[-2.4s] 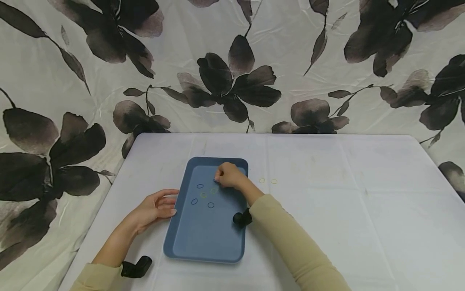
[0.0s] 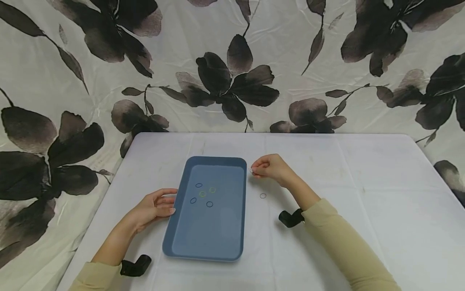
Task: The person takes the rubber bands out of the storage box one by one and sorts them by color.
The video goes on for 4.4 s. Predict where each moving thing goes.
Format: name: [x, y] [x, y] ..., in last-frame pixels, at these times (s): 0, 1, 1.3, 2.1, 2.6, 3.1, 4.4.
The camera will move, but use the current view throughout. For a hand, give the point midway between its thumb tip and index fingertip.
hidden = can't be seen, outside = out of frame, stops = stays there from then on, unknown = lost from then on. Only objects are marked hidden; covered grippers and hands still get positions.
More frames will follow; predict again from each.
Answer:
blue rubber band: [252, 173] [270, 185] [273, 191] [272, 195] stops
right hand: [245, 169] [263, 183] [266, 188] [265, 193] [267, 191] [260, 181] [221, 173]

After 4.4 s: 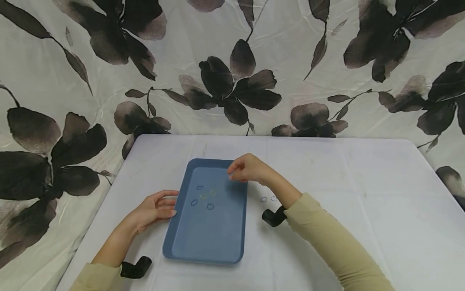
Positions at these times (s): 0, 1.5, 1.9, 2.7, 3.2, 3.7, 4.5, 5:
yellow rubber band: [213, 192] [213, 192] [213, 192] [212, 194] [212, 182] [213, 180] [226, 175] [237, 174]
right hand: [223, 176] [205, 189] [206, 192] [208, 194] [208, 184] [208, 179] [221, 174] [233, 173]

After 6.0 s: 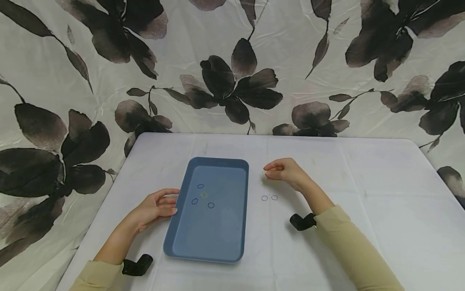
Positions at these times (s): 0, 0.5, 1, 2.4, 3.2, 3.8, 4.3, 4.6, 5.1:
yellow rubber band: [264, 175] [274, 176] [281, 178] [282, 182] stops
right hand: [259, 172] [268, 173] [275, 176] [275, 181] [280, 176] [266, 167] [252, 165] [240, 166] [223, 173]

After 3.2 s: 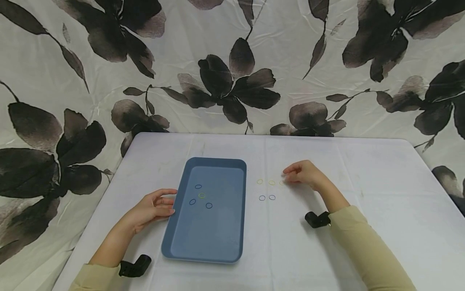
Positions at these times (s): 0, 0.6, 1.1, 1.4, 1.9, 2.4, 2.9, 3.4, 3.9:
right hand: [278, 176] [264, 167] [250, 165] [238, 166] [220, 173] [210, 181] [203, 192] [202, 202] [203, 208]

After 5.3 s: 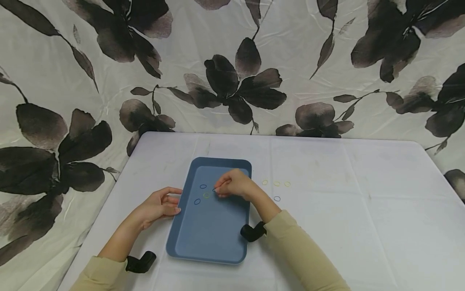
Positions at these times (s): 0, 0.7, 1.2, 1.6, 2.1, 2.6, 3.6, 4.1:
blue rubber band: [215, 191] [233, 186] [251, 184] [262, 185] [276, 188] [287, 193] [287, 198] [289, 200]
right hand: [209, 190] [228, 183] [246, 182] [257, 184] [270, 187] [281, 192] [280, 198] [284, 199]

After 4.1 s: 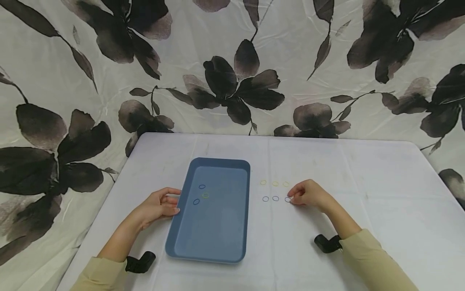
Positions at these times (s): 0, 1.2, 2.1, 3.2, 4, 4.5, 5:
right hand: [282, 199] [267, 177] [243, 170] [217, 174] [203, 189] [201, 194] [200, 197]

